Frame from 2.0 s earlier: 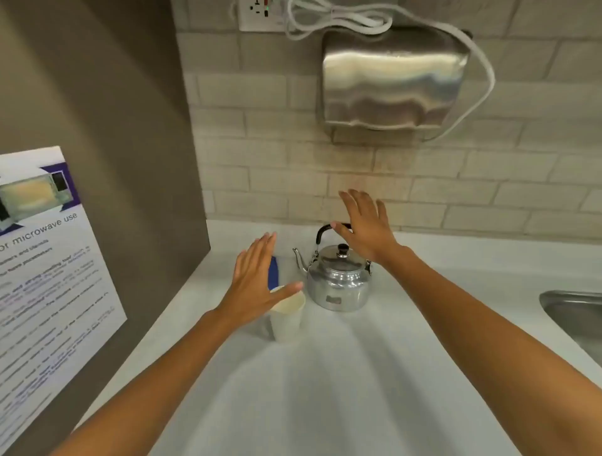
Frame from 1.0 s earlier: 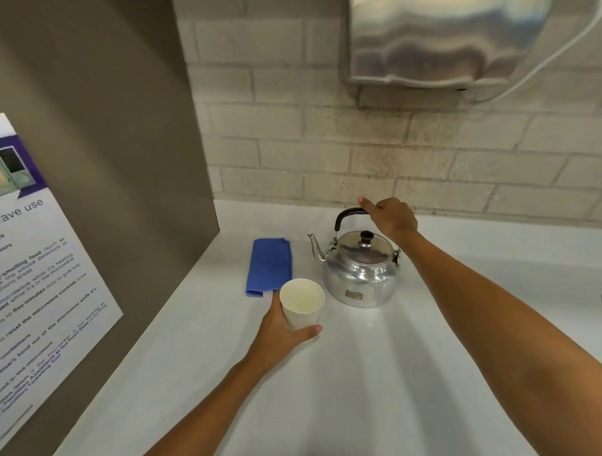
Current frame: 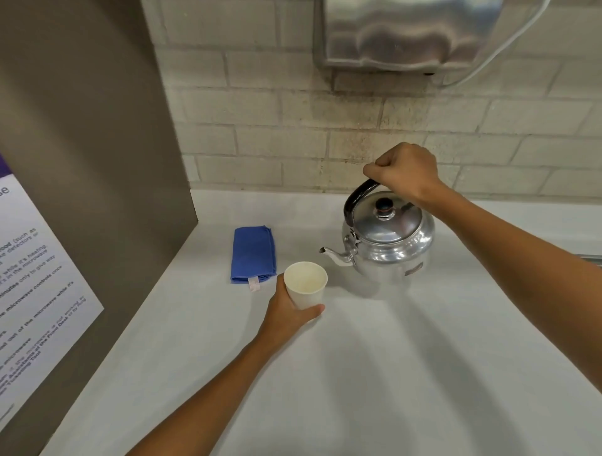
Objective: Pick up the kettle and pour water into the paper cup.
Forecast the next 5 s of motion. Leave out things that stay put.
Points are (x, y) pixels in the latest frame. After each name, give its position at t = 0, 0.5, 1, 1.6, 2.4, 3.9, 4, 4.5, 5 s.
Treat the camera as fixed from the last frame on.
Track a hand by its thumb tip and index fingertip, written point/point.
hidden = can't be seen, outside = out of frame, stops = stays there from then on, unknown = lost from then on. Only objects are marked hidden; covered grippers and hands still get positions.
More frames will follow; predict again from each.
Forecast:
silver metal kettle with black handle: (388, 241) (380, 237) (377, 236) (376, 232) (372, 229) stops
right hand: (370, 165)/(394, 180) (354, 173)/(381, 184) (346, 177)/(370, 186) (344, 179)/(368, 184) (338, 177)/(361, 183) (334, 173)/(357, 179) stops

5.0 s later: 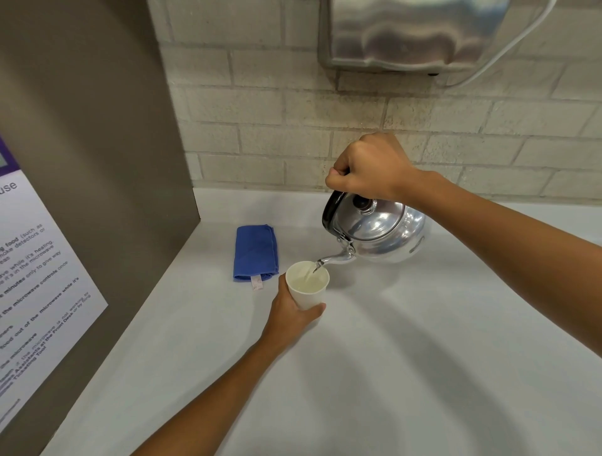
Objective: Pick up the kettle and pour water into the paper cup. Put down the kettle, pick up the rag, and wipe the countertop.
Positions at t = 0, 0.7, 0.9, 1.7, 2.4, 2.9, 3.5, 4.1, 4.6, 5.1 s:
silver metal kettle with black handle: (376, 223) (380, 242) (379, 247) (346, 243) stops
blue folded rag: (256, 252) (256, 252) (256, 252) (256, 252) (256, 252) (256, 252) (257, 251) (269, 279) (255, 295) (243, 329)
left hand: (324, 304)/(296, 271) (327, 304)/(297, 271) (327, 304)/(296, 271) (326, 307)/(300, 276) (327, 310)/(302, 277) (259, 286)/(255, 257) (266, 260)/(257, 242) (280, 282)/(271, 257) (258, 296)/(267, 275) (245, 333)/(247, 303)
right hand: (339, 171)/(363, 178) (356, 177)/(382, 187) (364, 173)/(383, 189) (356, 180)/(356, 196) (349, 178)/(351, 192) (338, 285)/(350, 258) (333, 306)/(348, 282) stops

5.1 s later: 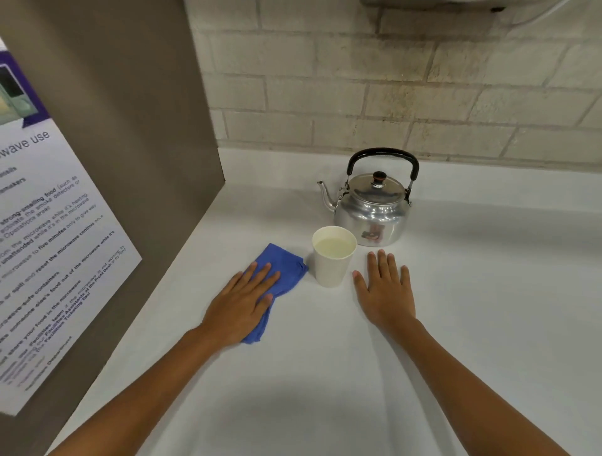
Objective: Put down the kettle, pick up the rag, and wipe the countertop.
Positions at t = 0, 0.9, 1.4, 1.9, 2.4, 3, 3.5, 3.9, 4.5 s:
blue folded rag: (268, 290) (280, 326) (284, 334) (301, 351) (351, 356) (372, 353) (402, 338) (396, 308) (430, 286)
left hand: (270, 293)/(273, 265) (295, 325)/(292, 291) (302, 330)/(294, 296) (324, 347)/(313, 310) (374, 348)/(358, 310) (280, 309)/(269, 280) stops
right hand: (359, 273)/(375, 251) (359, 274)/(375, 252) (358, 274)/(375, 252) (358, 274)/(375, 252) (377, 270)/(384, 252) (348, 333)/(362, 296) (377, 322)/(382, 286) (374, 299)/(369, 268) (411, 278)/(408, 251)

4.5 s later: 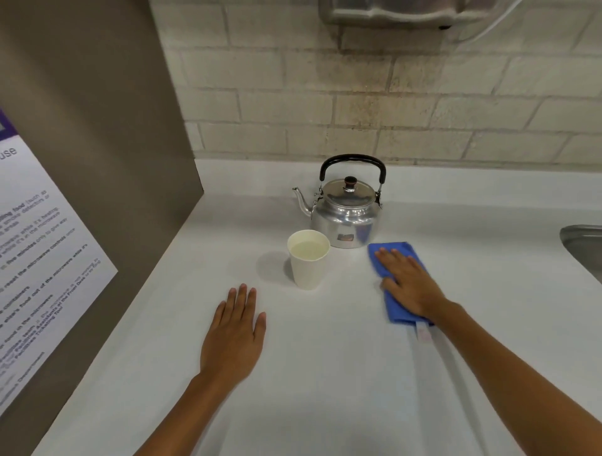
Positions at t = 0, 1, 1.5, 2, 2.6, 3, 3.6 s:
blue folded rag: (403, 282) (377, 331) (325, 363) (328, 362) (240, 330) (244, 268) (259, 233)
left hand: (261, 311)/(248, 281) (259, 310)/(247, 281) (258, 309)/(245, 281) (366, 355)/(351, 310) (258, 316)/(254, 284) (262, 258)/(260, 237) (275, 226)/(275, 211)
right hand: (385, 276)/(381, 250) (359, 320)/(358, 284) (298, 344)/(310, 305) (368, 292)/(371, 268) (365, 298)/(370, 272) (363, 296)/(371, 269) (361, 295)/(368, 267)

